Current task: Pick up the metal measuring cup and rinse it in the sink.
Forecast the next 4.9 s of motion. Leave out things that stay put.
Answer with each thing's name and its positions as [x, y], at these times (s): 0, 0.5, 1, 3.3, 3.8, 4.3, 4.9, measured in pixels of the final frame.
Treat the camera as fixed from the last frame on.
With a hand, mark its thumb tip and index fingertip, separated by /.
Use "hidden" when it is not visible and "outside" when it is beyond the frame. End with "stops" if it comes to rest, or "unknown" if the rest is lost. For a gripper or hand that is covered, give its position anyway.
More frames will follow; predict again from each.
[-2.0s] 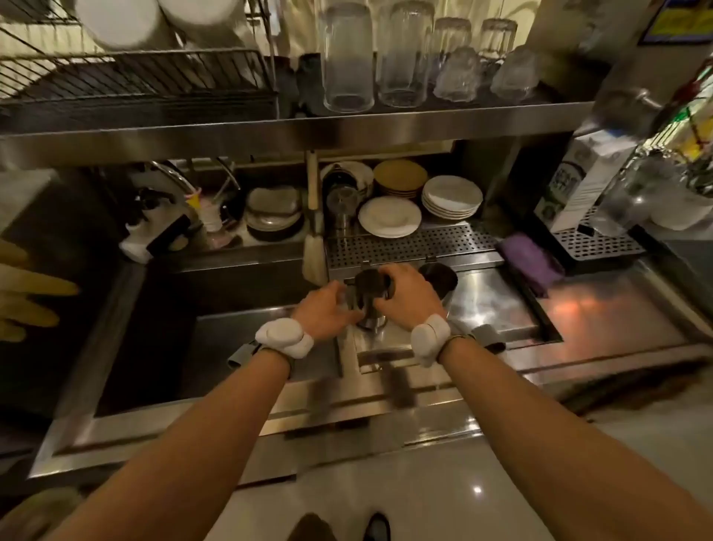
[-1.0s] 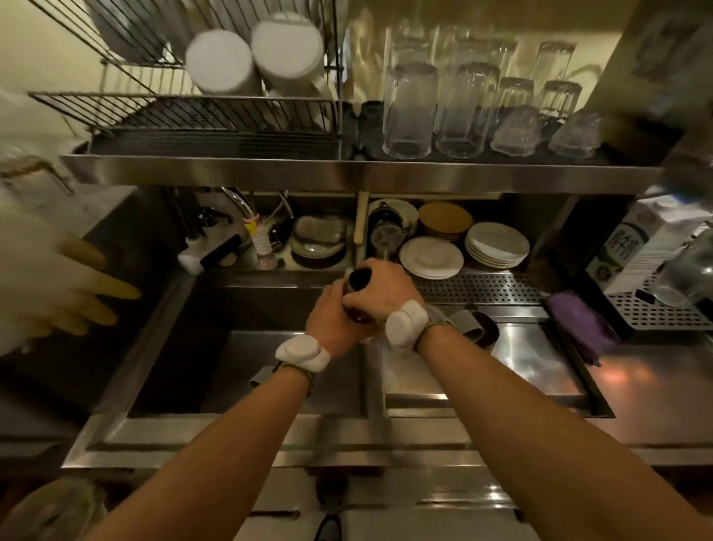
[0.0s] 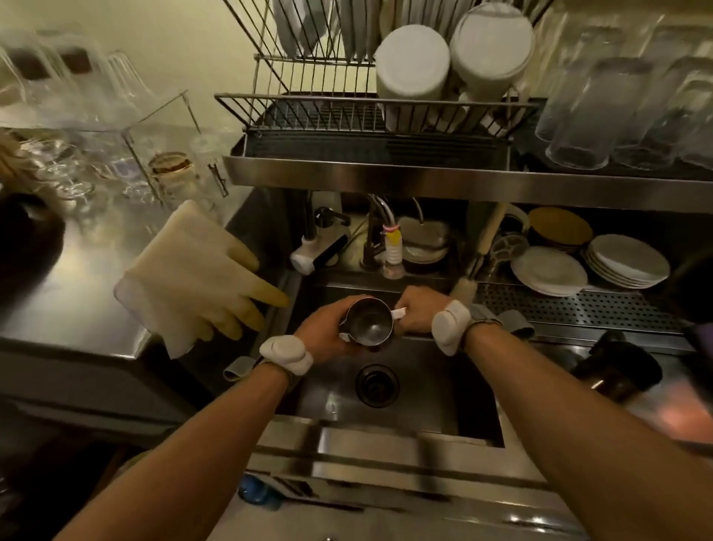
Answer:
small metal measuring cup: [369, 322] [390, 312] [389, 307] [394, 298] [393, 299] [392, 306] [387, 305]
left hand: [375, 349]/[376, 300] [358, 309]/[349, 285] [350, 254]/[339, 242] unknown
right hand: [388, 334]/[401, 333] [403, 317]/[410, 331] [408, 307]/[405, 328] [414, 297]/[407, 308] [410, 295]/[404, 309] [408, 304]/[405, 323] [404, 306]/[404, 325]

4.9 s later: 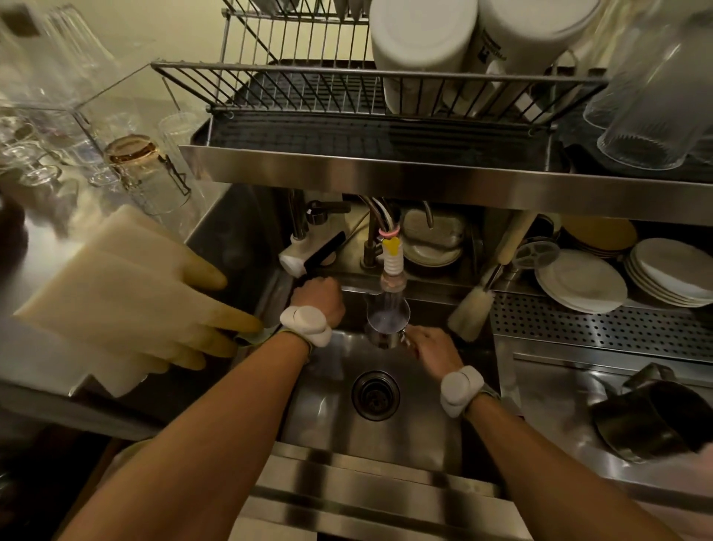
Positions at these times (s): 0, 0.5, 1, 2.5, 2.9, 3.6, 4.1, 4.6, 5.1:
left hand: [337, 296]/[334, 299] [338, 303]/[332, 308] [349, 305]/[350, 302] [353, 334]/[354, 298] [354, 318]/[346, 306] [344, 307]/[347, 307] [341, 311]/[343, 302] [343, 312]/[347, 304] [350, 316]/[354, 306]
right hand: [406, 325]/[405, 349] [407, 322]/[404, 349] [408, 315]/[406, 344] [378, 333]/[397, 298] [376, 333]/[394, 295] [382, 340]/[392, 298] stops

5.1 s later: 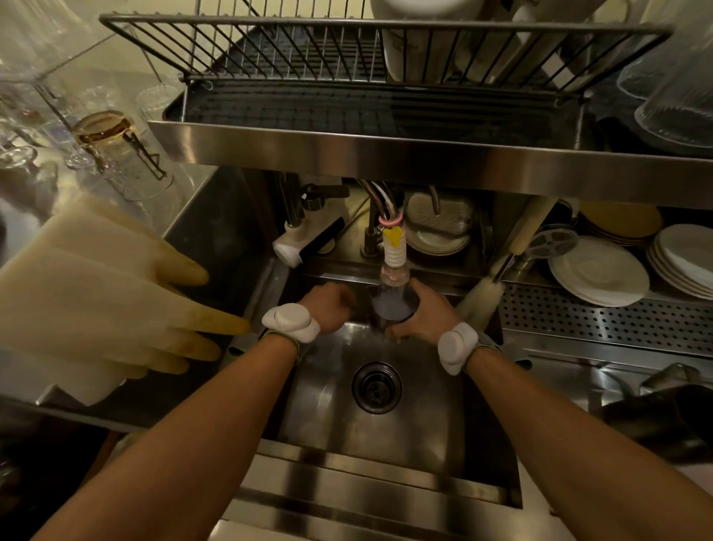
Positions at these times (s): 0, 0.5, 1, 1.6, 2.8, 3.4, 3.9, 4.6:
small metal measuring cup: [394, 307] [395, 315] [395, 319] [398, 320] [388, 322] [408, 333] [409, 325] [409, 323]
left hand: [348, 310]/[353, 299] [337, 319]/[343, 307] [339, 322]/[345, 310] [342, 318]/[347, 308] [379, 343]/[377, 309] [365, 326]/[353, 304] [365, 329]/[355, 308] [370, 327]/[360, 306]
right hand: [385, 335]/[393, 289] [389, 338]/[391, 291] [386, 339]/[387, 295] [384, 330]/[395, 301] [379, 328]/[397, 294] [390, 349]/[405, 319] [407, 346]/[417, 318] [412, 305]/[413, 298]

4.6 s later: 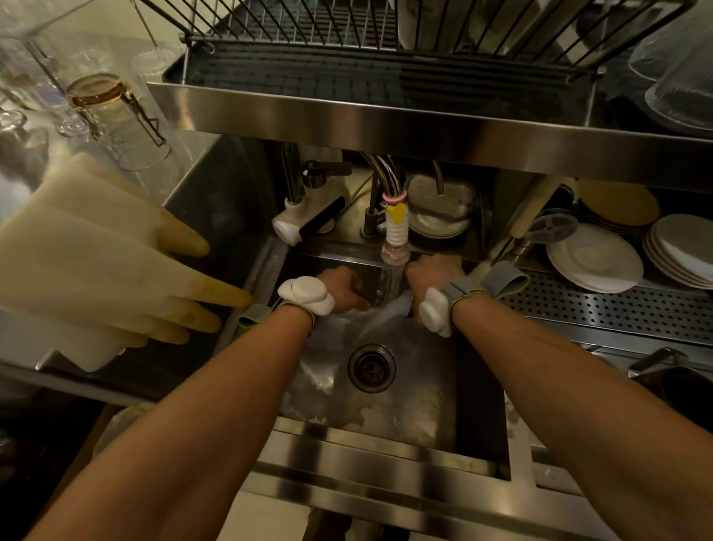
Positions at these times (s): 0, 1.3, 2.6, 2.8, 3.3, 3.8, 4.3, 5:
small metal measuring cup: [408, 303] [381, 295] [392, 309] [412, 313] [416, 310] [433, 318] [386, 308] [387, 281]
left hand: [369, 305]/[359, 286] [355, 317]/[349, 290] [361, 313]/[353, 292] [362, 308]/[353, 288] [363, 313]/[354, 289] [361, 309]/[352, 288] [363, 320]/[357, 293] [383, 304]/[367, 260]
right hand: [412, 285]/[413, 279] [374, 315]/[390, 274] [375, 316]/[391, 285] [396, 327]/[412, 295] [405, 319]/[411, 277] [420, 287]/[417, 278] [387, 292]/[406, 299] [407, 262]/[404, 293]

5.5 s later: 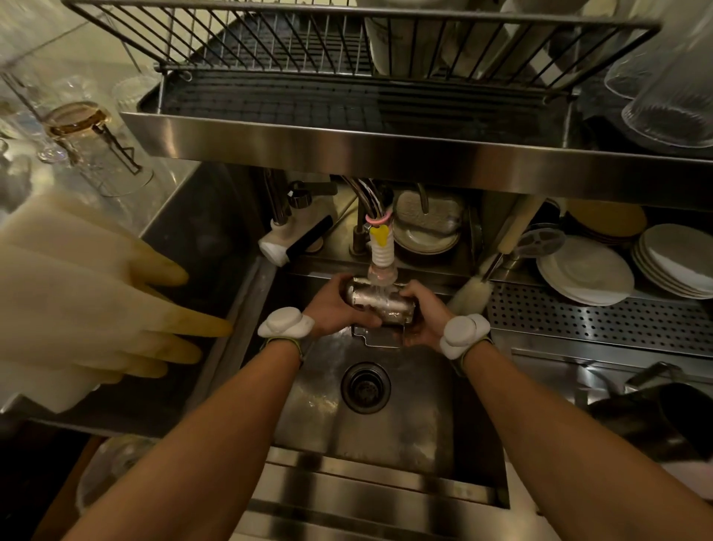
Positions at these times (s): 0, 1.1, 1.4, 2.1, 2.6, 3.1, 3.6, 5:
small metal measuring cup: [381, 302] [367, 304] [362, 303] [383, 311] [380, 319] [363, 312] [381, 319] [369, 317]
left hand: [376, 326]/[354, 278] [380, 321]/[354, 281] [381, 317]/[346, 279] [354, 331]/[340, 309] [353, 329]/[340, 311] [354, 326]/[346, 315] [347, 324]/[335, 309] [344, 323]/[335, 314]
right hand: [397, 291]/[389, 303] [399, 314]/[386, 300] [374, 297]/[376, 314] [402, 309]/[408, 324] [404, 317]/[413, 328] [371, 308]/[375, 323] [385, 292]/[377, 305] [380, 301]/[388, 324]

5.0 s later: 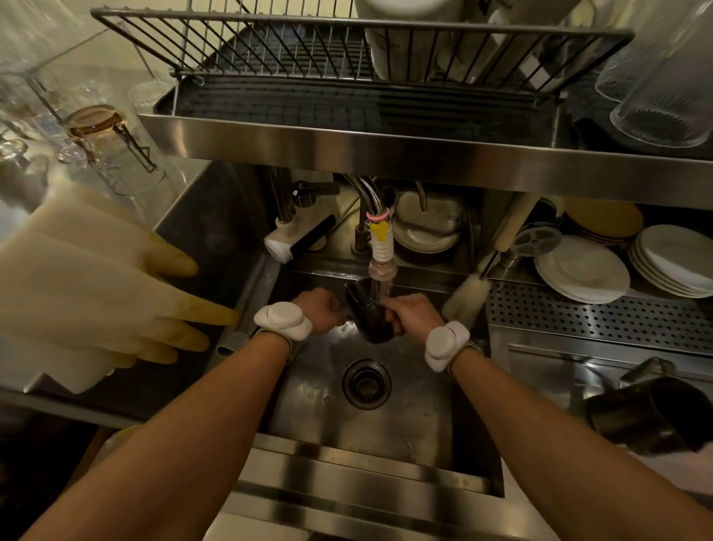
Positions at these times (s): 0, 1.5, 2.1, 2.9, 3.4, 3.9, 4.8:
small metal measuring cup: [370, 311] [400, 311] [399, 307] [378, 309] [379, 305] [387, 311] [380, 305]
left hand: [345, 318]/[337, 309] [350, 316]/[341, 306] [349, 320]/[339, 305] [350, 325]/[339, 309] [356, 328]/[348, 307] [350, 321]/[342, 307] [350, 317]/[356, 313]
right hand: [381, 297]/[388, 318] [393, 304]/[404, 289] [396, 302]/[408, 310] [408, 302]/[407, 320] [404, 302]/[408, 319] [413, 301]/[407, 316] [417, 294]/[414, 305]

